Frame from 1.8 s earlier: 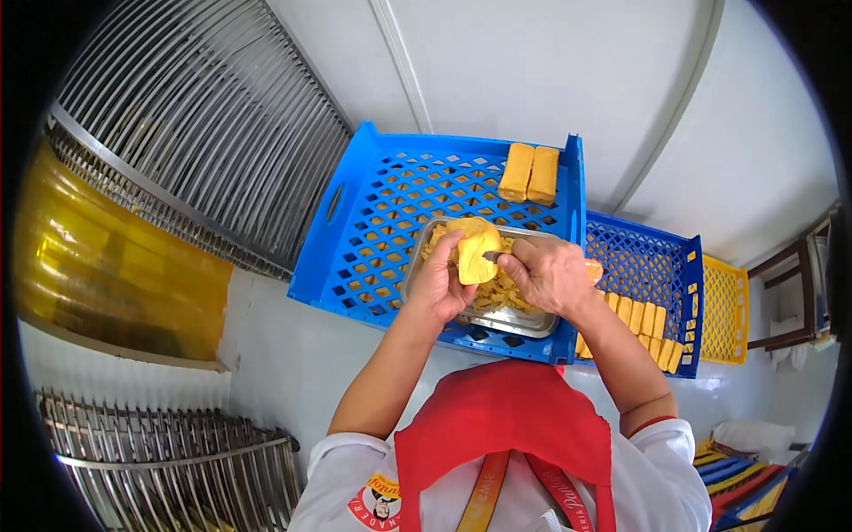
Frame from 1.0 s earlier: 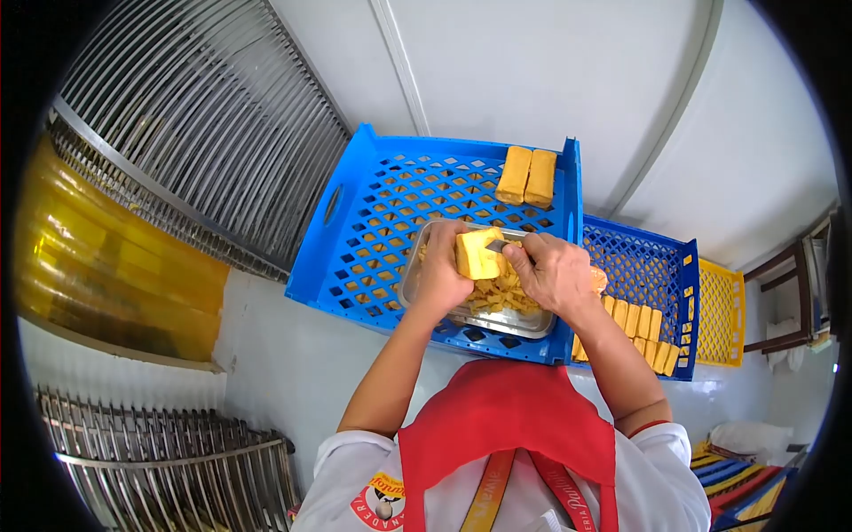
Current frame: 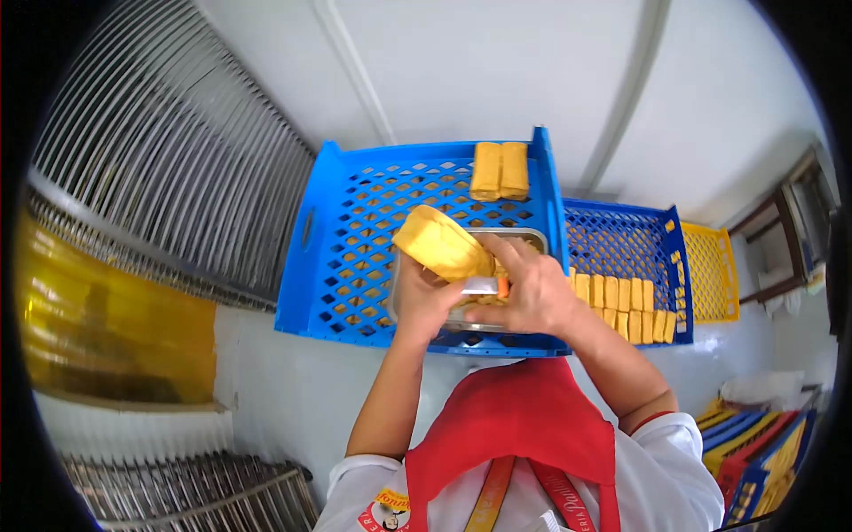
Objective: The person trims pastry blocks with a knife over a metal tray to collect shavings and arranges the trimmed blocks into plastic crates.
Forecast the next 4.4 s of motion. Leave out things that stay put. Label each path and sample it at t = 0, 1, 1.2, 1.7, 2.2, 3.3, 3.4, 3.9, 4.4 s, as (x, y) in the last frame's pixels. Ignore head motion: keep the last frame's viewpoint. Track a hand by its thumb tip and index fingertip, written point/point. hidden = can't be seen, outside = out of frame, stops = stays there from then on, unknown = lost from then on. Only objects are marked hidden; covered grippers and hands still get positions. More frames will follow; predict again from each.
knife with orange handle: (503, 286) (666, 361) (675, 321) (652, 327) (654, 376) (543, 260) (533, 263) (535, 254) (527, 279)
yellow pastry block: (442, 245) (645, 339) (674, 305) (658, 294) stops
yellow pastry block: (486, 170) (486, 170) (486, 170) (486, 170) (486, 170) (461, 230) (464, 244) (473, 241) (448, 217)
left hand: (473, 279)/(442, 238) (581, 304)/(570, 259) (572, 304)/(566, 258) (569, 307)/(557, 259) (577, 271)/(566, 231) (436, 213)/(460, 206) (440, 219)/(464, 220) (455, 217)/(473, 221) (448, 220)/(450, 208)
right hand: (477, 304)/(491, 238) (654, 353)/(658, 338) (669, 316)/(680, 314) (648, 327)/(650, 326) (638, 367)/(637, 367) (511, 248)/(533, 258) (496, 253)/(520, 260) (496, 249)/(521, 255) (480, 284)/(514, 279)

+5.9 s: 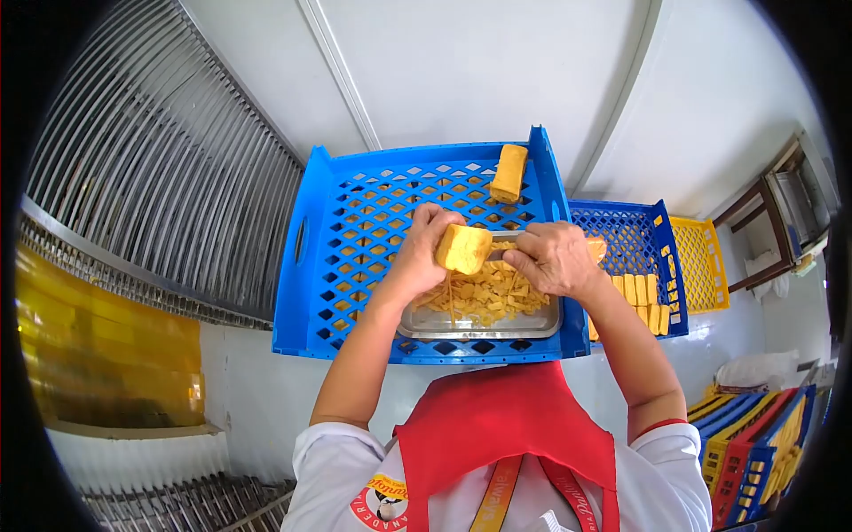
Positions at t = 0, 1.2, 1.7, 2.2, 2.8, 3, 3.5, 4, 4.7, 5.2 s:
knife with orange handle: (546, 247) (557, 239) (539, 276) (515, 282) (558, 276) (562, 274) (546, 234) (524, 231) (535, 239) (544, 237)
yellow pastry block: (463, 249) (485, 242) (477, 233) (466, 222) (363, 229) stops
yellow pastry block: (507, 173) (507, 173) (507, 173) (507, 173) (507, 173) (512, 170) (478, 223) (466, 233) (479, 229) (473, 220)
left hand: (457, 258)/(464, 225) (477, 248)/(487, 216) (469, 246)/(481, 211) (447, 233)/(457, 196) (500, 175)/(476, 138) (527, 179)/(500, 150) (473, 184)/(486, 200) (457, 194)/(468, 208) (473, 190)/(482, 203) (465, 188)/(475, 198)
right hand: (507, 259)/(528, 257) (512, 254)/(536, 247) (516, 278)/(513, 258) (502, 286)/(503, 259) (553, 269)/(558, 280) (558, 270)/(560, 282) (520, 221)/(536, 229) (491, 223)/(511, 229) (500, 232)/(520, 240) (505, 227)/(529, 237)

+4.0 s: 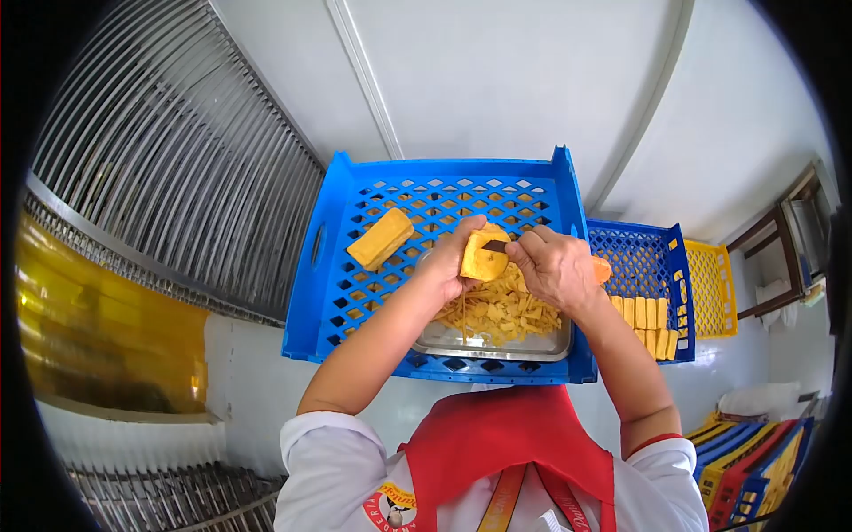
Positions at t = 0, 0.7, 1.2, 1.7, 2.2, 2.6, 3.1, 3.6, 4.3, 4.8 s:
knife with orange handle: (543, 258) (553, 267) (562, 265) (558, 276) (564, 278) (554, 275) (544, 270) (563, 282) (556, 287) (557, 275)
yellow pastry block: (485, 253) (498, 251) (493, 241) (500, 244) (500, 247) (499, 239) (501, 230) (473, 247) (490, 284) (479, 257)
left hand: (478, 214)/(488, 229) (495, 212)/(503, 224) (487, 209)/(496, 219) (493, 211)/(501, 220) (494, 214)/(502, 221) (483, 210)/(501, 217) (478, 216)/(503, 218) (476, 257)/(464, 221) (481, 295)/(495, 262) (476, 278)/(470, 239)
right hand: (511, 248)/(530, 255) (519, 257)/(539, 266) (524, 253)/(547, 264) (512, 279)/(540, 288) (527, 270)/(544, 273) (533, 260)/(546, 271) (510, 267)/(539, 269) (537, 274)/(552, 286) (514, 287)/(538, 289) (520, 263)/(543, 274)

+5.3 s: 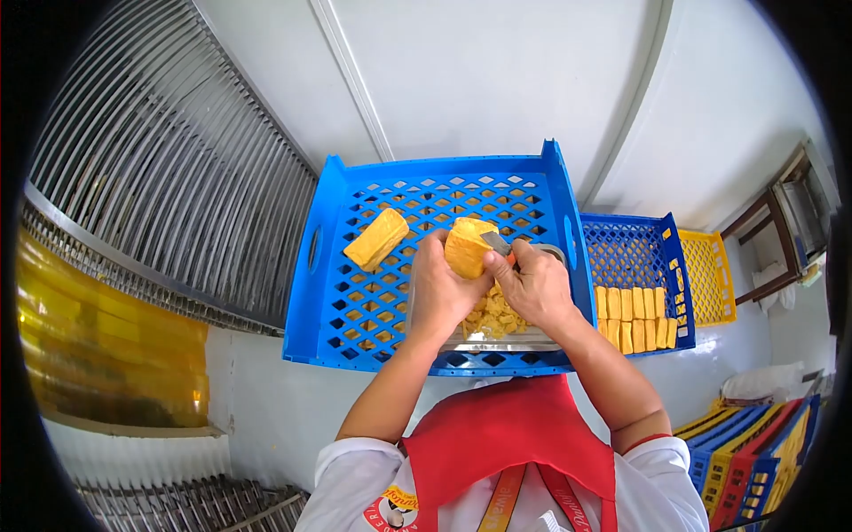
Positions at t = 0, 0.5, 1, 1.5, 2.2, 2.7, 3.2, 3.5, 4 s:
knife with orange handle: (516, 259) (538, 270) (597, 281) (686, 345) (680, 353) (683, 302) (677, 325) (678, 353) (673, 315)
yellow pastry block: (375, 239) (375, 239) (386, 261) (500, 245) (668, 324) (589, 271) (562, 262) (557, 267) (557, 267)
yellow pastry block: (470, 247) (339, 186) (386, 228) (495, 214) (670, 329) (677, 296) (666, 301) stops
left hand: (491, 264)/(453, 237) (348, 212)/(353, 177) (395, 262)/(385, 204) (486, 271)/(490, 211) (662, 313)/(663, 311) (590, 277)/(583, 255) (565, 265)/(557, 249) (587, 299)/(578, 280) (534, 436)/(523, 441)
right hand: (493, 253)/(512, 268) (517, 285)/(540, 269) (584, 283)/(598, 281) (679, 332)/(671, 330) (678, 326)/(662, 328) (674, 300)/(683, 296) (671, 314)/(676, 308) (670, 339)/(674, 337) (658, 301)/(659, 304)

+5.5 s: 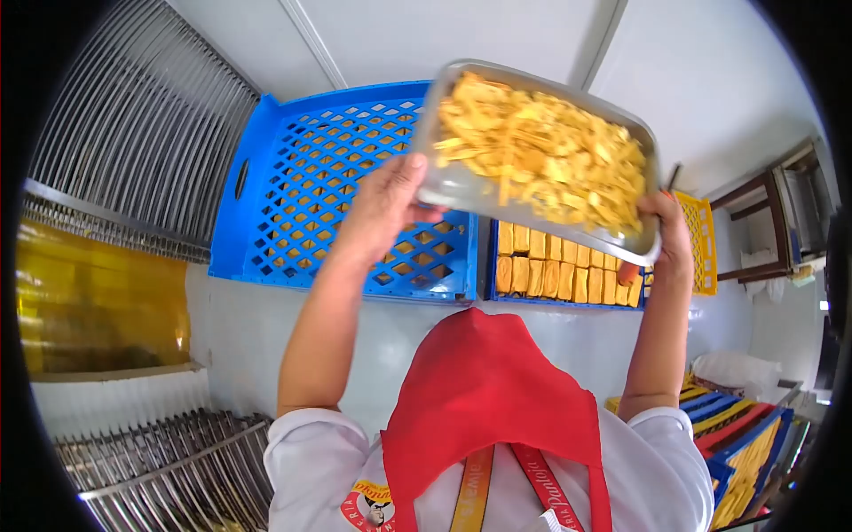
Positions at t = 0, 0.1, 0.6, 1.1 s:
knife with orange handle: (650, 226) (673, 247) (668, 259) (514, 231)
metal tray of pastry shavings: (537, 157) (584, 161) (617, 181) (427, 176)
light blue plastic crate: (353, 189) (353, 189) (356, 188) (187, 167)
left hand: (417, 162)/(435, 174) (479, 219)/(457, 204) (473, 274)/(450, 280) (99, 326)/(100, 293)
right hand: (644, 198)/(637, 193) (673, 214)/(663, 203) (671, 221)/(669, 217) (494, 185)/(488, 184)

